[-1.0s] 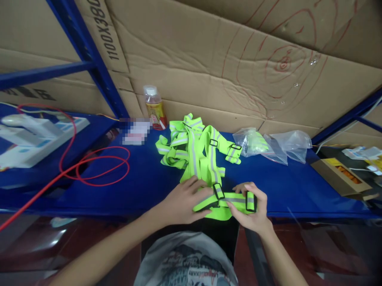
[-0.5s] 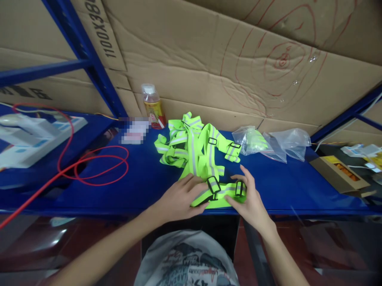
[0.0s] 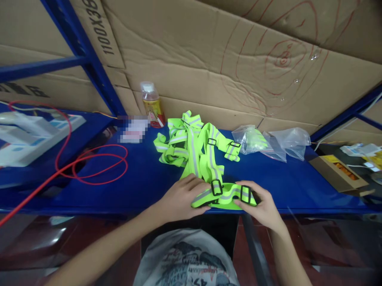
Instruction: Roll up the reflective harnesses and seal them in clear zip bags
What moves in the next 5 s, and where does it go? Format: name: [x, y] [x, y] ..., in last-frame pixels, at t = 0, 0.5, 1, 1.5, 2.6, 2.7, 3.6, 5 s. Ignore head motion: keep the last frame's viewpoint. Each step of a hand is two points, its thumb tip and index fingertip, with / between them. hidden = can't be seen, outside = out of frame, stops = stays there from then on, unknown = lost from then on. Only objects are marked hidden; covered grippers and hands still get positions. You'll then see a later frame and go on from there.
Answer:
neon yellow reflective harness: [209, 179] [210, 179] [209, 177] [209, 177] [208, 179] [208, 178] [201, 169] [204, 179]
left hand: [207, 205]/[210, 191] [205, 205]/[208, 189] [206, 206]/[206, 184] [202, 196]/[203, 180] [199, 205]/[210, 202] [199, 207]/[211, 204] [200, 212]/[211, 208] [187, 215]/[198, 201]
right hand: [235, 200]/[236, 186] [251, 204]/[252, 193] [249, 181]/[251, 173] [233, 194]/[242, 180] [256, 210]/[246, 210] [255, 203]/[248, 206] [209, 192]/[198, 182] [214, 208]/[207, 202]

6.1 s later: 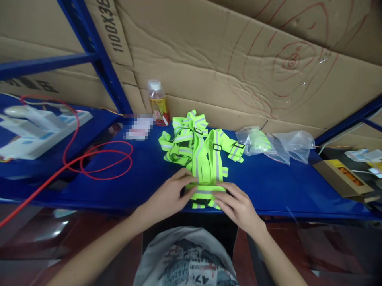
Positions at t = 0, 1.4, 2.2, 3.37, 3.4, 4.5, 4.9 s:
neon yellow reflective harness: [206, 175] [209, 183] [212, 184] [209, 192] [209, 192] [210, 192] [218, 156]
left hand: [196, 187]/[201, 185] [195, 203]/[205, 189] [206, 203]/[205, 180] [202, 187]/[196, 179] [202, 188]/[197, 177] [206, 190]/[208, 187] [221, 151]/[220, 147]
right hand: [215, 203]/[212, 193] [216, 203]/[214, 187] [222, 185]/[222, 175] [219, 191]/[224, 186] [219, 191]/[224, 185] [211, 207]/[203, 173] [204, 165]/[215, 158]

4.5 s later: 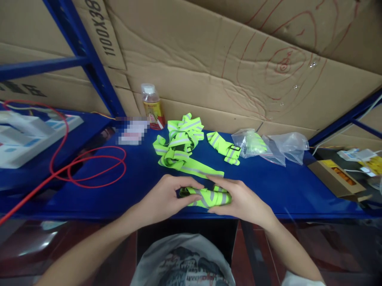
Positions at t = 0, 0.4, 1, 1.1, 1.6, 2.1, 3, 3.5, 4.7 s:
neon yellow reflective harness: [207, 197] [213, 159] [278, 131] [277, 130] [282, 129] [239, 143] [204, 167] stops
clear zip bag: [245, 142] [245, 142] [253, 144] [254, 143] [259, 143] [200, 134] [203, 140] [205, 143] [212, 144]
left hand: [202, 195]/[204, 191] [217, 155]/[216, 150] [244, 141]/[242, 130] [244, 141]/[241, 130] [249, 136]/[249, 136] [203, 150]/[201, 145] [199, 149]/[190, 153] [202, 151]/[198, 155] [203, 158]/[201, 152]
right hand: [207, 212]/[199, 178] [200, 169]/[210, 162] [288, 123]/[279, 127] [289, 122]/[278, 126] [295, 121]/[282, 124] [242, 134]/[237, 137] [203, 178]/[211, 171] [201, 176]/[209, 170] [199, 175]/[207, 170]

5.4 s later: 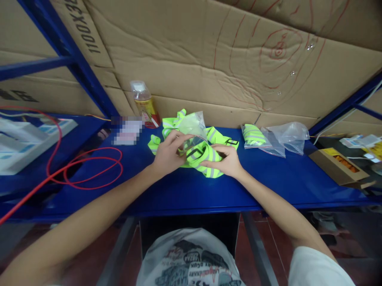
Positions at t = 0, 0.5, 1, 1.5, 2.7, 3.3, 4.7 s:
neon yellow reflective harness: [204, 158] [206, 154] [208, 156] [215, 152] [214, 150] [211, 150] [199, 144]
clear zip bag: [193, 131] [187, 123] [190, 120] [194, 117] [206, 127] [202, 133] [202, 141]
left hand: [191, 148]/[194, 138] [187, 149]/[200, 139] [193, 150]/[204, 142] [196, 150]/[199, 145] [203, 159]/[209, 158] [203, 166]/[214, 164] [193, 147]/[196, 137]
right hand: [198, 168]/[206, 159] [198, 156]/[209, 153] [198, 158]/[207, 153] [207, 149]/[213, 144] [214, 135]/[227, 139] [216, 137]/[221, 142] [206, 154]/[208, 139]

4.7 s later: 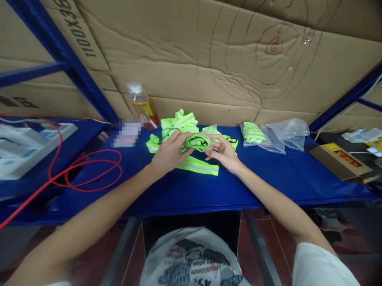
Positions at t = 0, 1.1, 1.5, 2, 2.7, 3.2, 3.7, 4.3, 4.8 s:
neon yellow reflective harness: [196, 144] [201, 145] [200, 145] [201, 144] [204, 141] [200, 136] [201, 139] [198, 139] [202, 146]
left hand: [191, 147]/[193, 136] [199, 150]/[198, 138] [195, 147]/[196, 137] [191, 148]/[195, 146] [192, 150]/[196, 137] [189, 148]/[196, 141] [191, 145]/[193, 132] [195, 130]/[195, 126] [190, 129]/[190, 127]
right hand: [203, 153]/[205, 138] [202, 148]/[206, 141] [203, 147]/[206, 138] [201, 153]/[204, 142] [209, 148]/[207, 139] [206, 148]/[206, 140] [207, 150]/[207, 133] [211, 135]/[215, 130] [214, 137]/[218, 133]

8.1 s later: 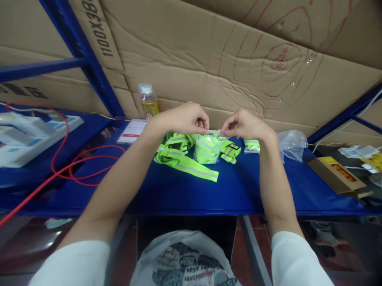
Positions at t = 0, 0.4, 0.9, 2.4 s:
right hand: [215, 139]/[221, 137] [214, 137]/[219, 136] [214, 137]/[216, 137] [209, 137]/[212, 136]

